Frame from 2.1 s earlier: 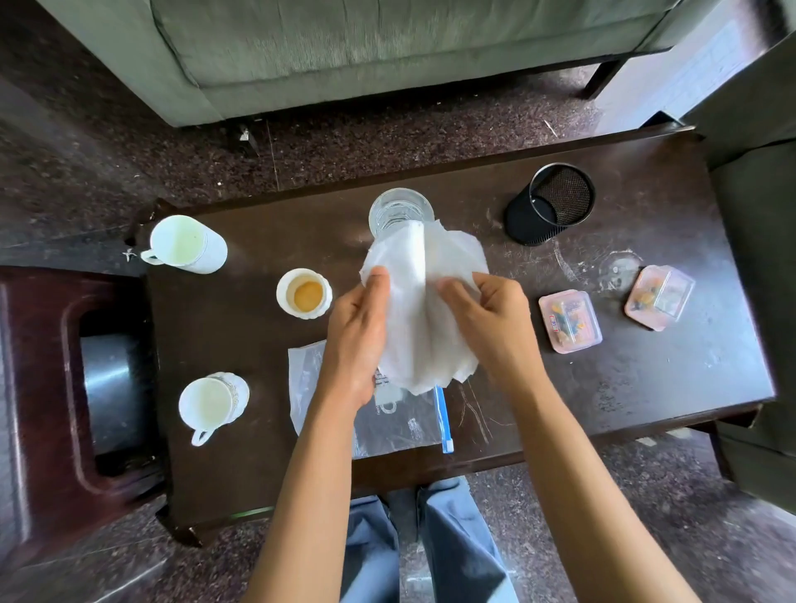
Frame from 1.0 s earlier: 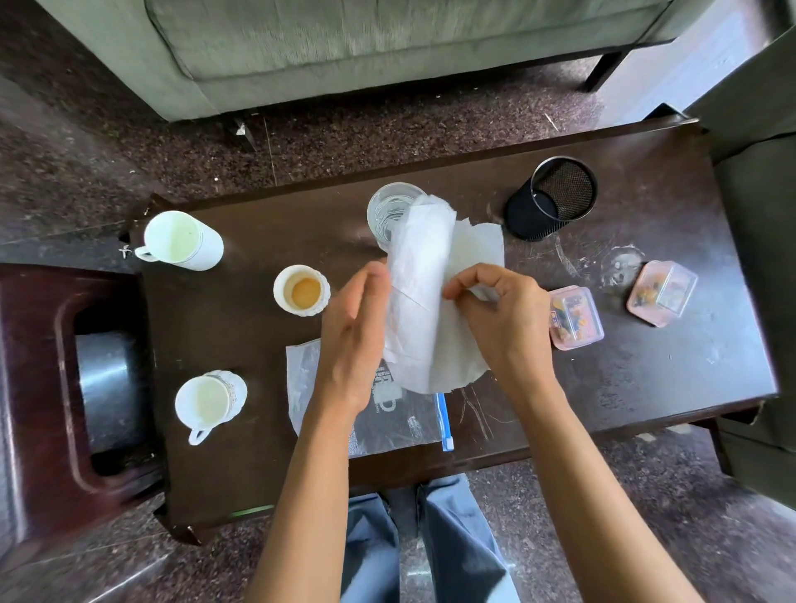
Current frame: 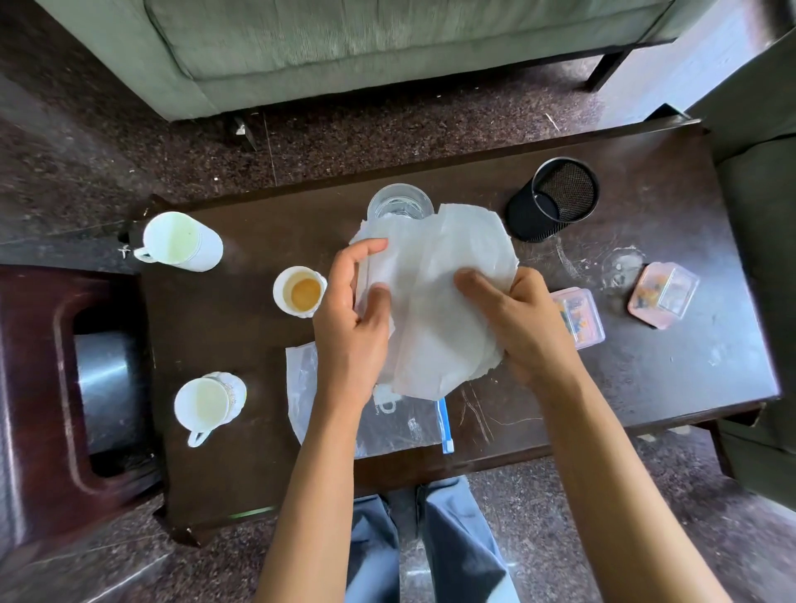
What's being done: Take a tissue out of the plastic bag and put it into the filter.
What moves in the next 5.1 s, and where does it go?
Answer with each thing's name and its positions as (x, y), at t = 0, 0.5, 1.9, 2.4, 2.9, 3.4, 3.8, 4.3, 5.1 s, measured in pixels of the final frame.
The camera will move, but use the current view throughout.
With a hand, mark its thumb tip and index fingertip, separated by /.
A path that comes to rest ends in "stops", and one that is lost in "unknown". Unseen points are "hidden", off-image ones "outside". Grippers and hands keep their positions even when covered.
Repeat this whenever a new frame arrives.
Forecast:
stack of white tissues: (433, 296) (447, 303) (455, 308) (450, 310) (454, 319) (448, 310) (434, 308) (453, 339) (460, 329)
left hand: (381, 287)/(384, 244) (486, 329)/(404, 222) (494, 333)/(450, 306) (417, 283)/(427, 286) (404, 307)/(359, 268) (444, 322)/(348, 303) (336, 329)/(435, 304) (410, 324)/(441, 309) (366, 291)/(447, 270)
right hand: (457, 271)/(446, 290) (435, 280)/(466, 293) (446, 268)/(471, 302) (483, 263)/(475, 306) (480, 271)/(527, 311) (466, 276)/(508, 308) (474, 275)/(481, 301) (486, 290)/(526, 316) (408, 343)/(423, 269)

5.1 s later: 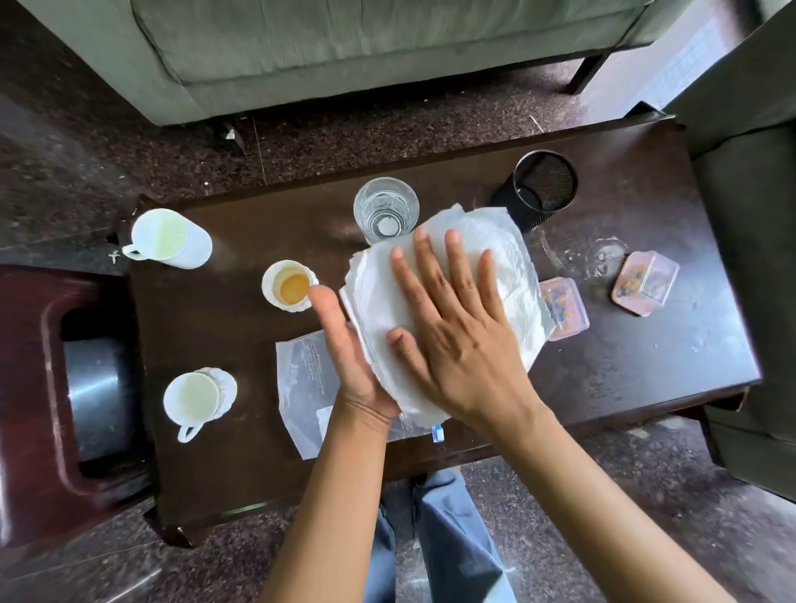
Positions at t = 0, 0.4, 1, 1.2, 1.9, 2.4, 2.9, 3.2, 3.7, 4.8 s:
stack of white tissues: (444, 311) (441, 312) (458, 305) (464, 299) (570, 146) (585, 122) (545, 163) (551, 162) (557, 171) (557, 171)
left hand: (352, 275)/(431, 255) (402, 296)/(436, 280) (422, 293)/(442, 275) (443, 290)/(443, 259) (547, 131)/(543, 152) (558, 119)/(558, 132) (529, 173)/(510, 140) (531, 167)/(515, 140) (543, 162)/(508, 136) (285, 364)/(270, 350)
right hand: (393, 325)/(407, 253) (415, 312)/(413, 244) (530, 267)/(484, 279) (492, 302)/(496, 280) (592, 159)/(601, 150) (596, 147)/(612, 145) (544, 184)/(555, 178) (564, 162)/(562, 179) (590, 167)/(609, 149) (343, 345)/(347, 309)

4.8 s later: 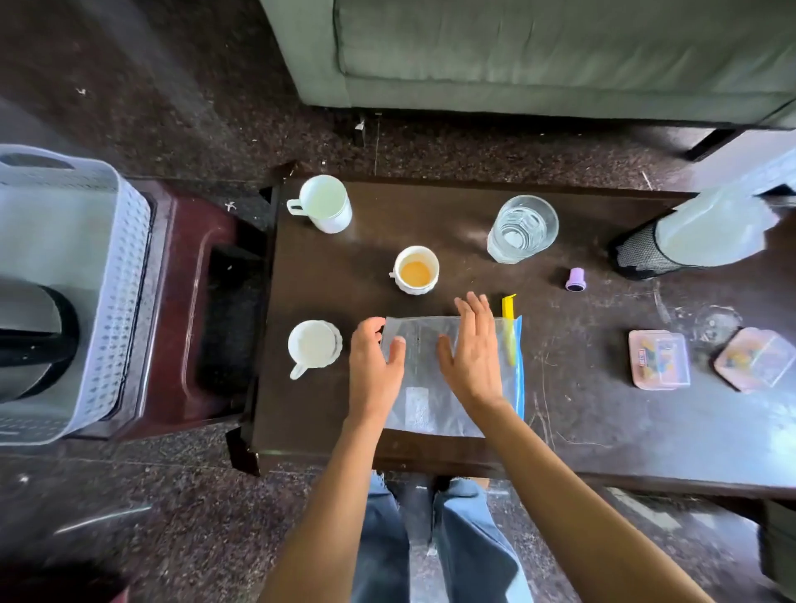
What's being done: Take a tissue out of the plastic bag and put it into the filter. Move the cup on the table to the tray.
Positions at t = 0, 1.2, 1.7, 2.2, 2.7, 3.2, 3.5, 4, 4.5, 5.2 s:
small white cup with tea: (415, 270) (415, 270) (348, 213) (49, 153) outside stops
tall white mug: (325, 204) (325, 204) (325, 204) (325, 204) (325, 204) (325, 204) (325, 204) (325, 204) (322, 201) (156, 116)
left hand: (397, 337)/(385, 321) (392, 336)/(375, 303) (307, 284)/(274, 257) (53, 253)/(16, 234) (38, 267)/(34, 256) (43, 263)/(39, 254) (16, 233)/(11, 224) (216, 231)/(215, 211) (241, 252)/(244, 236) (95, 224)/(95, 207)
right hand: (448, 335)/(459, 304) (398, 287)/(433, 244) (329, 231)/(368, 179) (34, 186)/(42, 103) outside outside (25, 166)/(3, 116) (299, 206)/(315, 150) (310, 220)/(330, 170) (147, 148)/(161, 73)

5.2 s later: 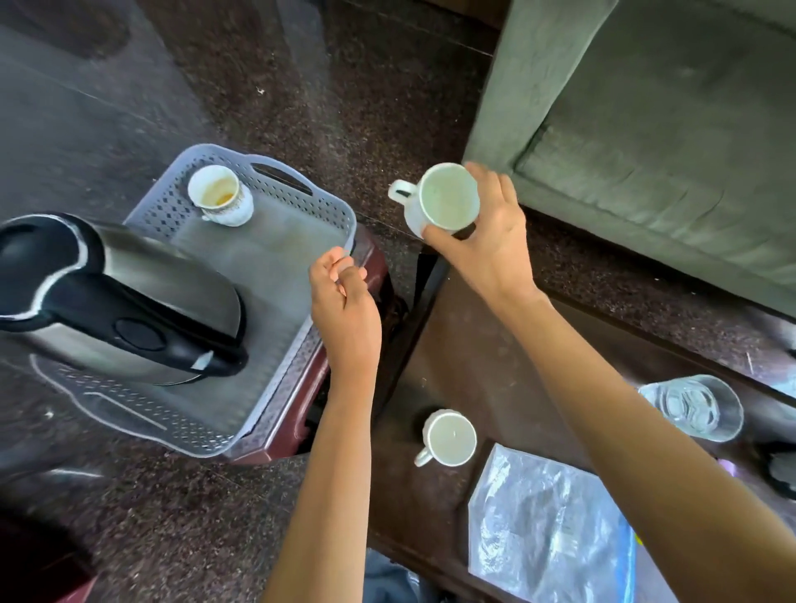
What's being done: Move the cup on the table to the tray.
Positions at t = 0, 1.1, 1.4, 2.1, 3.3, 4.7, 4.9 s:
tall white mug: (444, 201) (265, 211) stops
small white patterned cup: (449, 439) (449, 439) (449, 439) (449, 439) (409, 316) (312, 232) (312, 232)
left hand: (342, 269)/(343, 251) (250, 252)/(247, 245) (255, 248)/(251, 241) (370, 347)/(364, 329) (341, 344)/(332, 328) (327, 255)/(321, 243) (414, 279)/(406, 264)
right hand: (424, 225)/(465, 169) (262, 234)/(264, 173) (265, 231)/(271, 161) (433, 392)/(438, 336) (400, 346)/(422, 290) (364, 235)/(385, 187) (453, 274)/(477, 230)

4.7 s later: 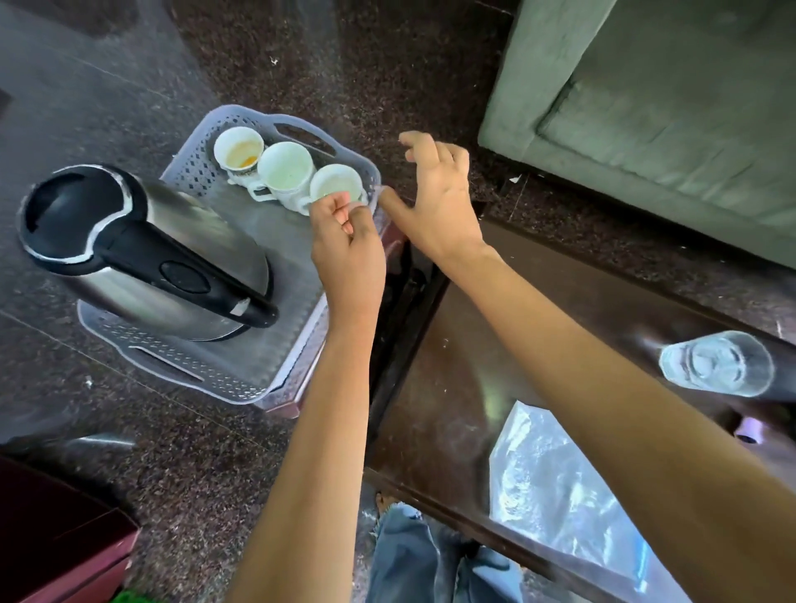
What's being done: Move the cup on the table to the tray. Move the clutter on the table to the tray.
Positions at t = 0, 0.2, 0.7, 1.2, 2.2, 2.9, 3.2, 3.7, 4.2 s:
yellow bag clip: (687, 439) (687, 439) (687, 439) (690, 467) (350, 136) (206, 188) (221, 196) stops
left hand: (352, 208)/(346, 198) (440, 228)/(430, 216) (645, 364)/(640, 349) (644, 399)/(638, 385) (304, 230)/(291, 218) (288, 223)/(276, 217) (282, 222)/(272, 216) (350, 206)/(342, 190) (573, 307)/(564, 291)
right hand: (388, 189)/(408, 138) (478, 224)/(502, 180) (669, 401)/(682, 378) (654, 436)/(679, 434) (376, 134)/(369, 124) (212, 189)/(199, 184) (207, 173)/(192, 174) (374, 102)/(366, 101) (641, 310)/(639, 300)

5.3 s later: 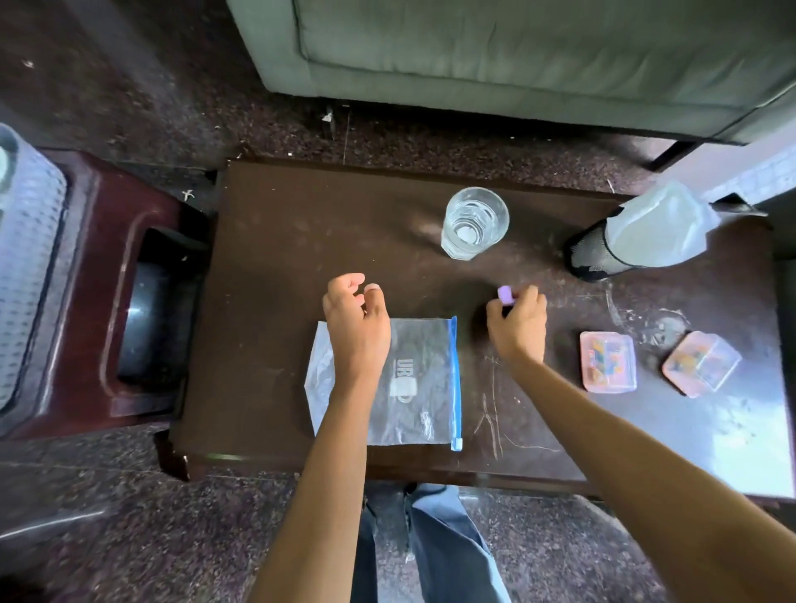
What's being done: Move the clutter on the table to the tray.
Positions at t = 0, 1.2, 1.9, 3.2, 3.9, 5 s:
small purple cap: (505, 296) outside outside hidden hidden outside
small pink plastic box: (607, 362) (607, 362) (607, 362) (607, 362) (604, 356) (287, 268)
left hand: (365, 284)/(359, 272) outside outside (394, 272)/(395, 251) (511, 335)/(514, 323) (192, 293)/(191, 280)
right hand: (500, 306)/(512, 302) outside outside (477, 287)/(465, 276) (583, 361)/(614, 327) (300, 298)/(309, 271)

